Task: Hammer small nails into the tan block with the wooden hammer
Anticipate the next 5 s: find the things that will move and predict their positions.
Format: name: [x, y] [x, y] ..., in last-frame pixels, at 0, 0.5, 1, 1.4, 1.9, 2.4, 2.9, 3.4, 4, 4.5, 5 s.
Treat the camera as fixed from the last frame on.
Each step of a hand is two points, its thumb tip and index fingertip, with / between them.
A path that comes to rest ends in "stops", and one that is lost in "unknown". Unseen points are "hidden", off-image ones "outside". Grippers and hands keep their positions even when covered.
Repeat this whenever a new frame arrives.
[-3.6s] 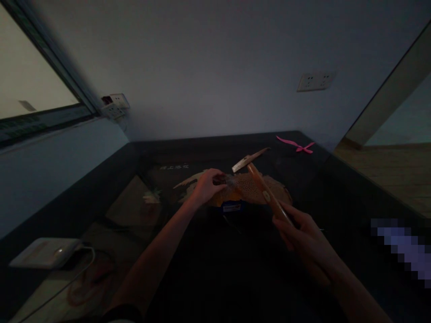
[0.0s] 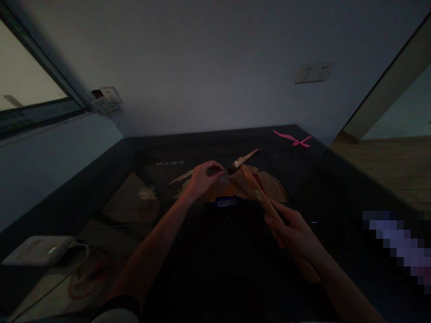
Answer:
wooden-handled hammer: [261, 196] [262, 195] [262, 197] [262, 193] [268, 184] [260, 187] [260, 186] [261, 185] [259, 184] [258, 190] [261, 188]
right hand: [263, 216]/[260, 200] [264, 214]/[260, 198] [262, 214]/[259, 199] [263, 213]/[259, 195] [271, 207]/[259, 181] [270, 207]/[254, 187] [269, 207]/[254, 186] [268, 205]/[254, 185] [267, 206]/[253, 186] [268, 209]/[253, 190] [268, 210]/[253, 191]

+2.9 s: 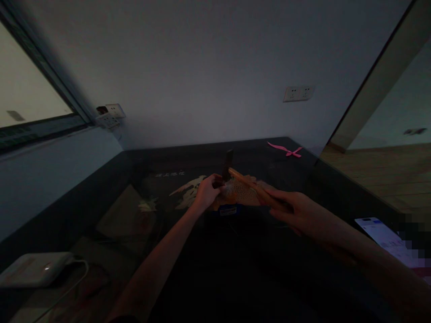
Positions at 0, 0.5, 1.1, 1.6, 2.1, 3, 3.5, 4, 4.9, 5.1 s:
wooden-handled hammer: [260, 192] [261, 191] [259, 191] [258, 196] [260, 194] [267, 201] [269, 201] [269, 200] [266, 201] [265, 201]
left hand: [225, 187]/[224, 181] [224, 185]/[223, 180] [225, 186]/[221, 176] [225, 187]/[223, 177] [225, 186]/[223, 177] [226, 188]/[225, 178] [236, 219]/[240, 218] [224, 228]/[226, 230] [223, 177]/[222, 177] [226, 177]/[224, 177]
right hand: [269, 211]/[254, 193] [268, 209]/[254, 192] [268, 210]/[253, 193] [269, 213]/[254, 196] [269, 214]/[254, 197] [271, 219]/[266, 204] [271, 220]/[266, 203] [272, 221]/[266, 204] [268, 218]/[264, 205] [268, 219]/[264, 205]

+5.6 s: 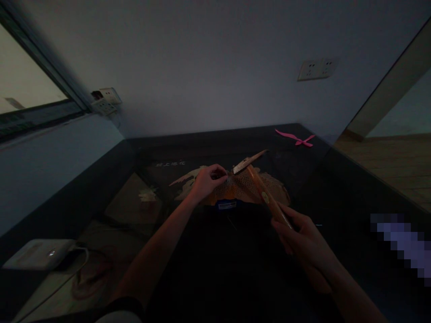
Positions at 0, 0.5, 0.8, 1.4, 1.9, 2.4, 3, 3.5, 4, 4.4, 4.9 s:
wooden-handled hammer: [267, 198] [272, 192] [276, 187] [268, 191] [272, 187] [272, 186] [266, 196] [267, 195] [269, 192] stops
right hand: [270, 219]/[266, 201] [273, 216]/[269, 196] [276, 217]/[266, 183] [273, 217]/[260, 192] [275, 212]/[263, 184] [276, 211]/[264, 181] [274, 218]/[260, 196] [275, 217]/[259, 198] [275, 215]/[261, 194] [275, 218]/[261, 195] [273, 216]/[268, 196]

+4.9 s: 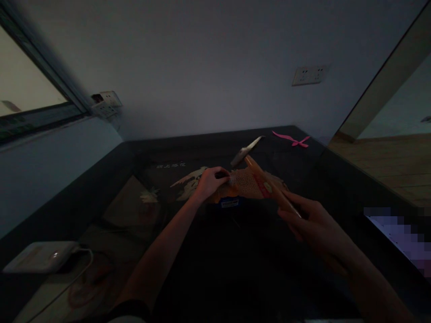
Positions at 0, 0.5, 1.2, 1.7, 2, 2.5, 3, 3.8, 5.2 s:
left hand: [229, 178]/[230, 177] [230, 177]/[229, 177] [212, 156]/[213, 156] [233, 222]/[236, 222] [234, 223]/[234, 223] [230, 228]/[236, 221] [233, 227]/[239, 230] [232, 175]/[232, 174] [231, 178]/[231, 176]
right hand: [276, 210]/[270, 192] [276, 210]/[271, 194] [275, 212]/[269, 195] [276, 211]/[270, 195] [274, 214]/[268, 196] [272, 213]/[266, 196] [274, 212]/[268, 195] [274, 211]/[269, 196] [281, 207]/[264, 185]

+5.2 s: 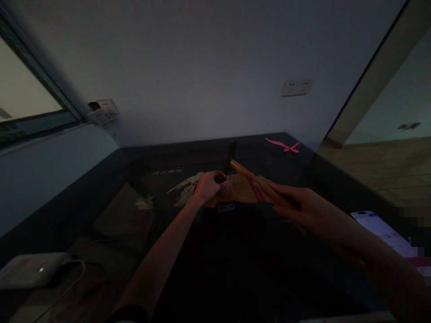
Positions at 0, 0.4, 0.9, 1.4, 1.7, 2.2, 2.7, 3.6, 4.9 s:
left hand: [227, 183]/[226, 181] [227, 182]/[226, 180] [226, 182]/[226, 180] [227, 182]/[227, 180] [226, 182]/[227, 180] [226, 183]/[227, 178] [225, 183]/[227, 177] [230, 217]/[232, 221] [228, 177]/[227, 176]
right hand: [272, 207]/[257, 187] [272, 207]/[257, 190] [274, 208]/[261, 191] [272, 212]/[260, 193] [273, 213]/[260, 194] [272, 213]/[259, 199] [270, 213]/[259, 196] [272, 207]/[267, 191] [271, 206]/[267, 191]

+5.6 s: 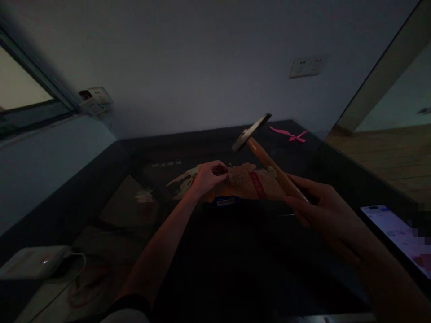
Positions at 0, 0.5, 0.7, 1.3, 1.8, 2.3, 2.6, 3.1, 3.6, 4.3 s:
wooden-handled hammer: [280, 175] [277, 179] [271, 185] [274, 183] [275, 183] [271, 186] [273, 185] [270, 189] [276, 188] [271, 191]
left hand: [229, 174]/[228, 172] [230, 176]/[228, 174] [229, 176]/[228, 174] [229, 177]/[228, 174] [229, 176]/[229, 174] [228, 177]/[229, 170] [228, 177]/[228, 168] [228, 177]/[228, 168] [216, 161]/[215, 159] [208, 178]/[211, 173]
right hand: [281, 197]/[273, 176] [280, 204]/[266, 178] [277, 208]/[262, 183] [279, 207]/[264, 183] [279, 205]/[265, 180] [277, 208]/[262, 186] [278, 208]/[264, 184] [277, 213]/[263, 191] [279, 210]/[274, 191] [275, 213]/[270, 195]

